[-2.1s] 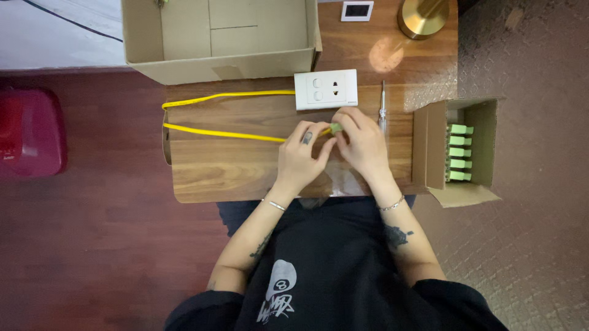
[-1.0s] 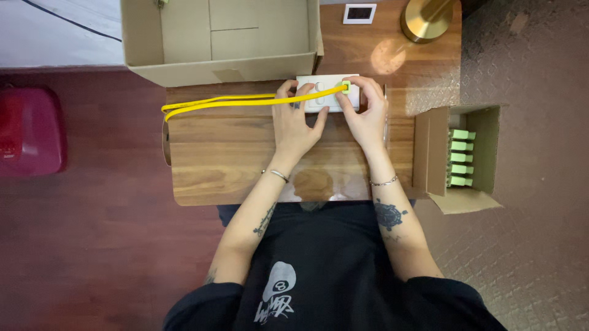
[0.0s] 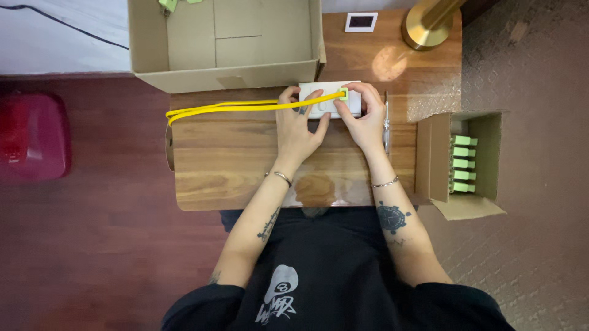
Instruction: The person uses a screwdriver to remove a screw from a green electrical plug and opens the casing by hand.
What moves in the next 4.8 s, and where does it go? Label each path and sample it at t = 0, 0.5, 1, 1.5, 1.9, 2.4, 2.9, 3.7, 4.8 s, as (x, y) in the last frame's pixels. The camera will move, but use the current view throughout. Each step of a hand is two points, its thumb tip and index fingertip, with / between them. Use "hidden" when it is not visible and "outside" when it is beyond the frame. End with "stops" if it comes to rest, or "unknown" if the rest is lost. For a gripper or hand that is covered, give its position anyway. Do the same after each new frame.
left hand: (329, 114)/(321, 91) (330, 113)/(322, 92) (330, 110)/(321, 94) (325, 106)/(320, 94) (320, 103)/(320, 94) (320, 105)/(319, 95) (320, 105)/(319, 94) (323, 106)/(320, 92) (332, 114)/(321, 91)

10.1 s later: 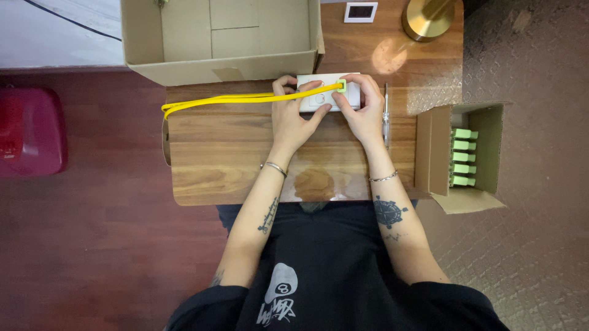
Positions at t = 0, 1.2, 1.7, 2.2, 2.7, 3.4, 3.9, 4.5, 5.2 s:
left hand: (329, 107)/(318, 83) (341, 271)/(358, 261) outside/(309, 324) outside/(307, 329) outside/(309, 329) (371, 198)/(381, 169) (327, 105)/(320, 93) (330, 102)/(322, 85) (323, 96)/(322, 80)

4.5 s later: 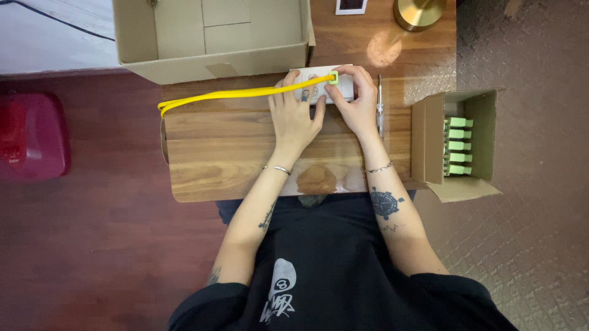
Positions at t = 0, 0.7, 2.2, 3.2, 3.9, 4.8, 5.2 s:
green electrical plug: (333, 77) (333, 77) (333, 78) (334, 79) (336, 76) (332, 127) (330, 135)
yellow cable: (214, 96) (215, 95) (214, 95) (213, 95) (213, 95) (209, 116) (208, 118)
left hand: (323, 97)/(315, 79) (317, 91)/(314, 75) (321, 85)/(305, 68) (329, 97)/(314, 72) (326, 96)/(315, 72) (327, 152)/(330, 148) (325, 141)/(328, 127)
right hand: (326, 84)/(334, 72) (324, 84)/(334, 72) (326, 84)/(335, 72) (327, 86)/(330, 72) (338, 86)/(334, 71) (326, 138)/(333, 120) (331, 144)/(332, 126)

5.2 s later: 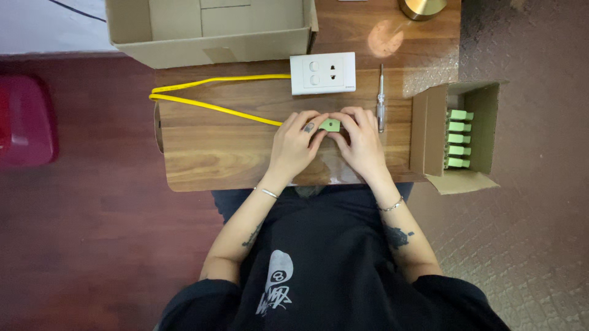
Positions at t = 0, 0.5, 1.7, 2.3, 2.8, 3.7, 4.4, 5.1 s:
clear-handled screwdriver: (381, 98) (380, 98) (353, 112) (346, 110) (342, 110) (337, 121) stops
right hand: (329, 135)/(332, 117) (373, 114)/(386, 114) (351, 108)/(361, 105) (338, 107)/(353, 104) (332, 108)/(344, 103) (328, 125)/(339, 115) stops

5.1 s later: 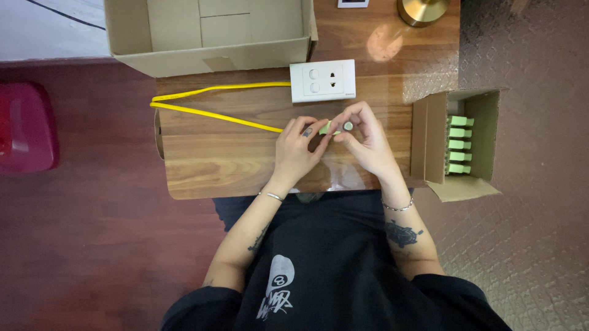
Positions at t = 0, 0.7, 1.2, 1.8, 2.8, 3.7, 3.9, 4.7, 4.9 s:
clear-handled screwdriver: (342, 127) (341, 128) (340, 122) (340, 123) (388, 100) (381, 95) stops
left hand: (328, 137)/(326, 124) (327, 137)/(327, 124) (327, 137)/(326, 124) (328, 137)/(328, 123) (328, 137)/(326, 123) (327, 139)/(327, 122) (329, 140)/(328, 123) (326, 150)/(325, 133) (327, 141)/(325, 124)
right hand: (332, 136)/(340, 121) (328, 140)/(338, 119) (347, 123)/(330, 115) (333, 126)/(337, 115) (389, 107)/(399, 109) (358, 122)/(358, 115) (354, 126)/(348, 119) (333, 147)/(336, 127) (350, 130)/(344, 120)

